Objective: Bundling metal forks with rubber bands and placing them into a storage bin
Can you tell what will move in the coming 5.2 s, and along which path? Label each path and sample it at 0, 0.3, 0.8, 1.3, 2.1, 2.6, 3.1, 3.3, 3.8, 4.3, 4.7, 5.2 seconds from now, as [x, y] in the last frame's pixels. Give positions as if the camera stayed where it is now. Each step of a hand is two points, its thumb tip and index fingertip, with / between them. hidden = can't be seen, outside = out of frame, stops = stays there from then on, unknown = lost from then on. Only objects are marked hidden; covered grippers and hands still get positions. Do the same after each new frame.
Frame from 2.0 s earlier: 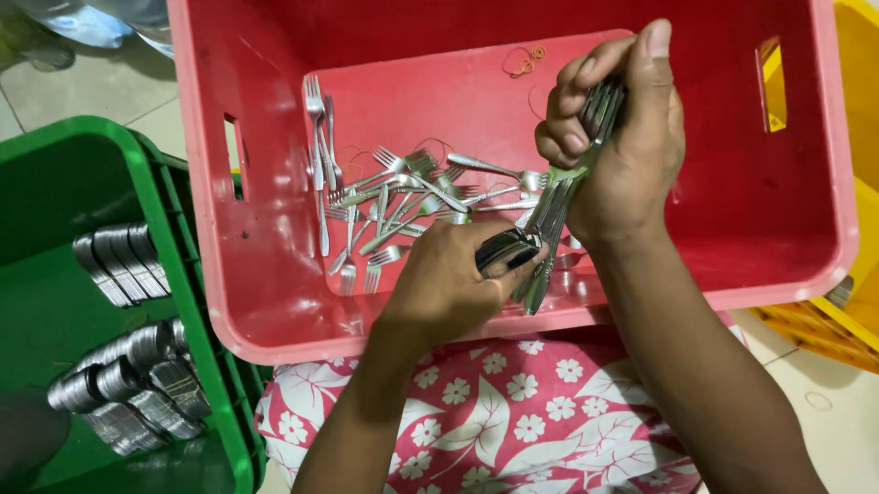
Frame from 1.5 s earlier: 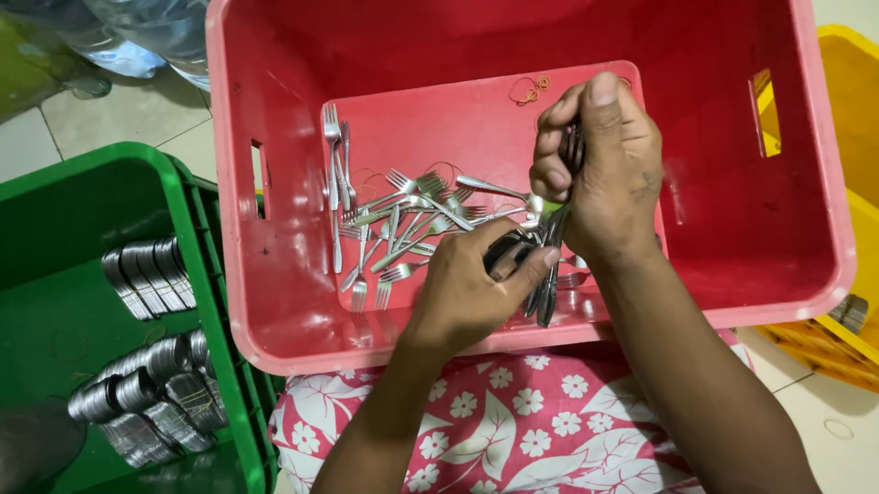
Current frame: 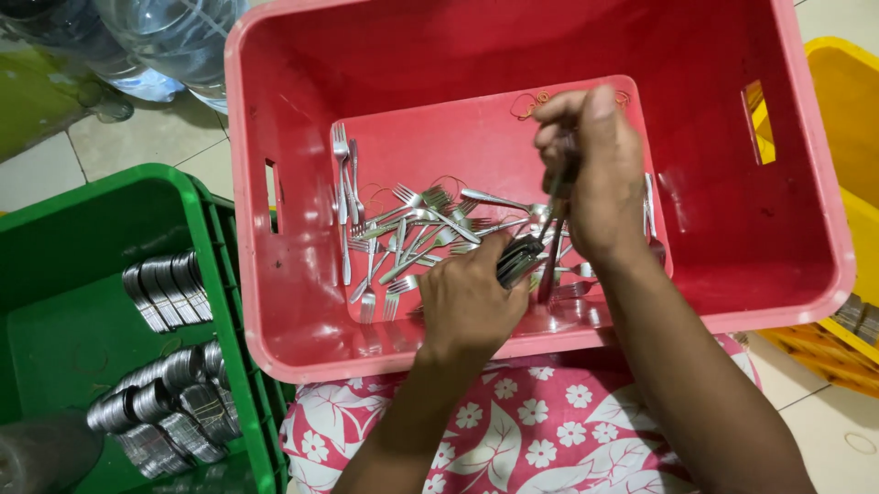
bunch of metal forks: [541, 228] [532, 225] [535, 227] [538, 227] [504, 210] [457, 195] [486, 202] [497, 209] [519, 221] [488, 256] [407, 212] [425, 226]
left hand: [512, 274]/[501, 236] [520, 274]/[510, 237] [532, 278]/[521, 245] [532, 278]/[515, 256] [508, 266]/[489, 261] [473, 246]/[461, 234] [513, 239]/[481, 259] [506, 259]/[490, 253] [490, 265]/[484, 249] [469, 280]/[466, 261] [426, 196]/[424, 206] [450, 215]/[453, 206]
right hand: [597, 101]/[545, 114] [527, 124]/[528, 116] [563, 102]/[540, 121] [558, 101]/[533, 140] [849, 132]/outside unknown

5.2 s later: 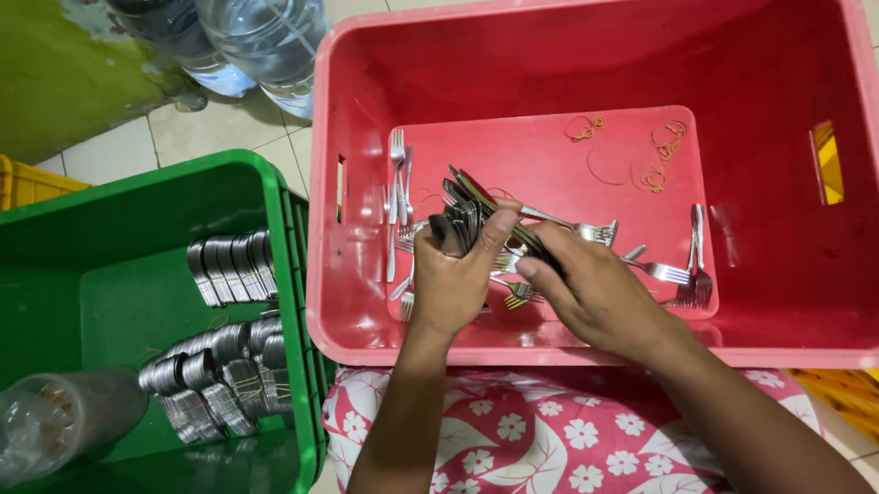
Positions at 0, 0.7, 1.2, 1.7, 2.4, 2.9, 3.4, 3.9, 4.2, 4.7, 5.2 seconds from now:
bunch of metal forks: [483, 226] [438, 259] [445, 259] [448, 261] [460, 262] [461, 267] [471, 269] [467, 261] [464, 263] [466, 264] [477, 268]
left hand: [512, 218]/[513, 210] [387, 193]/[430, 164] [416, 206]/[437, 238] [429, 216]/[434, 253] [439, 212]/[467, 228] [429, 204]/[463, 228] [444, 206]/[480, 236] [428, 200]/[470, 228] [424, 205]/[476, 234] [438, 199]/[460, 200] [465, 203]/[514, 220]
right hand: [521, 265]/[524, 258] [515, 264]/[502, 264] [478, 321]/[480, 270] [479, 304]/[474, 271] [493, 307]/[487, 297] [496, 306]/[478, 304] [502, 308]/[495, 308] [484, 347]/[482, 303] [484, 330]/[483, 293] [487, 326]/[478, 311] [493, 314]/[484, 325]

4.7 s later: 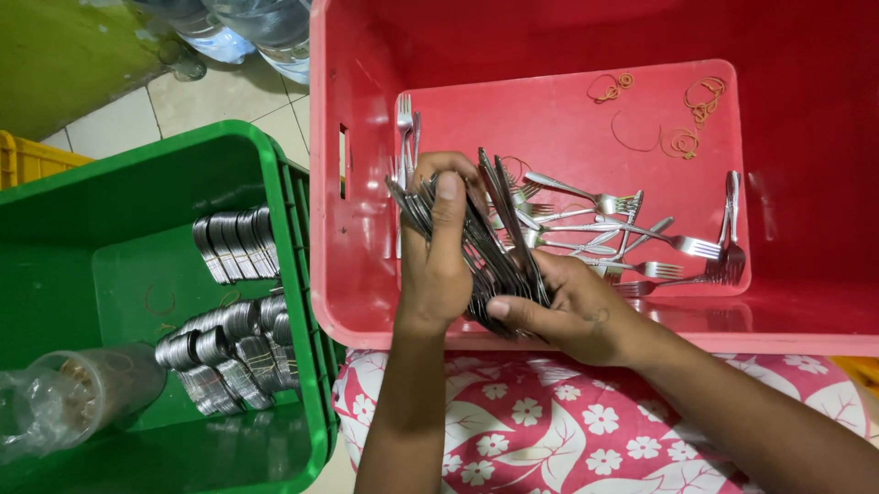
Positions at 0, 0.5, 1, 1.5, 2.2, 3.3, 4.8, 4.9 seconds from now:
left hand: [447, 178]/[471, 178] [476, 182]/[530, 199] [508, 198]/[525, 197] [467, 178]/[495, 188] [473, 180]/[503, 168] [491, 191]/[501, 167] [488, 197]/[503, 193] [483, 192]/[506, 184]
right hand: [501, 311]/[492, 295] [507, 298]/[498, 310] [491, 307]/[482, 315] [516, 298]/[498, 298] [512, 285]/[492, 288] [515, 302]/[489, 285] [488, 347]/[484, 345] [488, 347]/[499, 350]

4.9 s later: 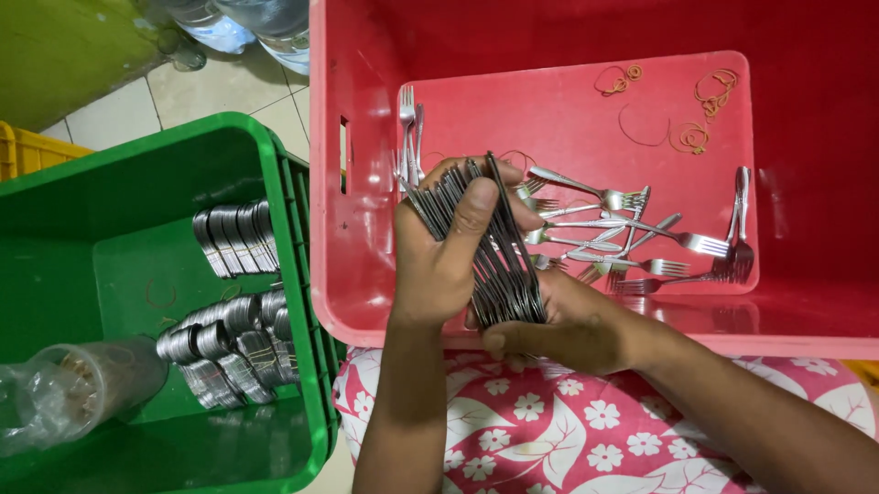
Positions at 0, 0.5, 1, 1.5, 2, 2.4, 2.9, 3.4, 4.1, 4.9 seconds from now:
bunch of metal forks: [489, 247] [509, 231] [506, 226] [420, 206] [370, 200] [383, 201] [391, 193] [454, 185] [561, 226] [560, 247]
thin rubber band: [610, 81] [610, 81] [610, 81] [610, 81] hidden hidden hidden [563, 170] [597, 230] [683, 174]
left hand: [488, 185]/[511, 177] [540, 200]/[561, 230] [544, 217]/[542, 254] [456, 191]/[476, 221] [410, 186]/[428, 213] [417, 188]/[456, 232] [426, 190]/[446, 212] [483, 189]/[487, 131] [579, 255]/[579, 251] [605, 264]/[630, 249]
right hand: [490, 343]/[501, 345] [497, 339]/[512, 326] [522, 340]/[509, 305] [686, 112]/[685, 107] [604, 92]/[617, 96] [620, 104]/[617, 99] [604, 110]/[609, 104] [561, 191]/[556, 185] [595, 262]/[585, 220] [694, 201]/[689, 112]

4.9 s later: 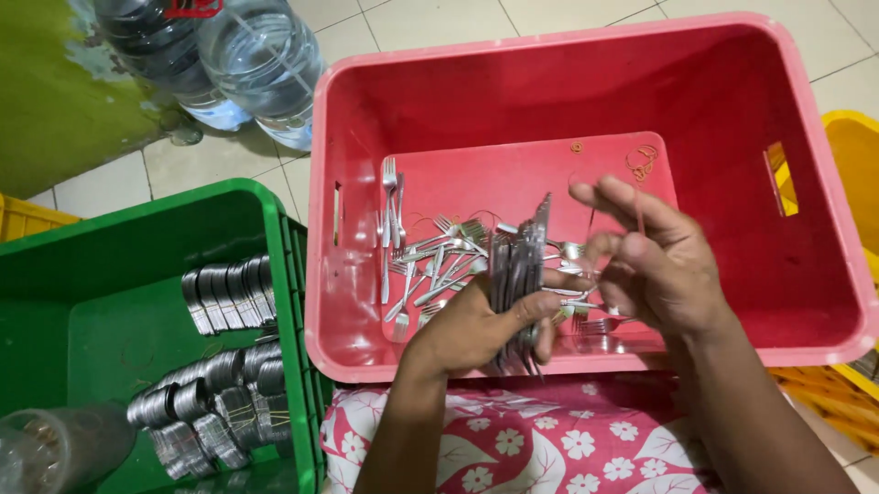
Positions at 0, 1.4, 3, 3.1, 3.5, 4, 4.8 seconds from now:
bunch of metal forks: [516, 285] [555, 281] [419, 224] [440, 225] [565, 306] [453, 239] [554, 283]
thin rubber band: [611, 226] [571, 260] [456, 258] [450, 254] [624, 242] [484, 268] [612, 247]
left hand: [551, 297]/[574, 287] [543, 311]/[538, 294] [411, 234]/[456, 266] [453, 245]/[482, 272] [553, 323]/[528, 314] [445, 256]/[463, 277] [547, 313]/[527, 304]
right hand: [617, 247]/[605, 179] [561, 274]/[575, 249] [719, 321]/[757, 324] [799, 255]/[801, 223] [618, 336]/[584, 201] [614, 280]/[568, 277] [613, 277]/[575, 194]

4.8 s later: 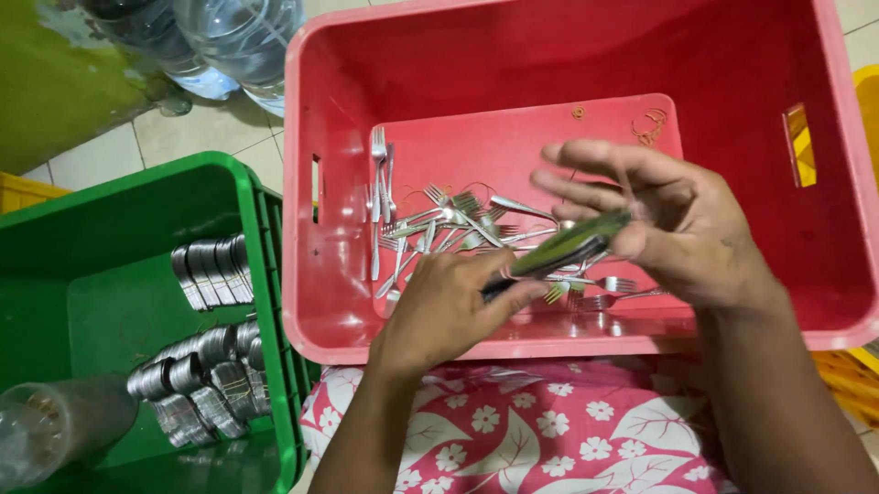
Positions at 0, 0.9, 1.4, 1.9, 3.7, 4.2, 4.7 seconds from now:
bunch of metal forks: [549, 258] [481, 217] [539, 240] [536, 252] [495, 292] [181, 313] [265, 280]
thin rubber band: [611, 220] [509, 237] [567, 237] [522, 261] hidden hidden hidden
left hand: [540, 291]/[521, 280] [457, 226]/[497, 257] [539, 273]/[531, 245] [523, 290]/[508, 280] [498, 307]/[477, 268] [190, 344]/[162, 306] [285, 273]/[280, 273]
right hand: [612, 254]/[573, 159] [676, 239]/[659, 234] [586, 231]/[574, 172] [553, 272]/[529, 219] unknown

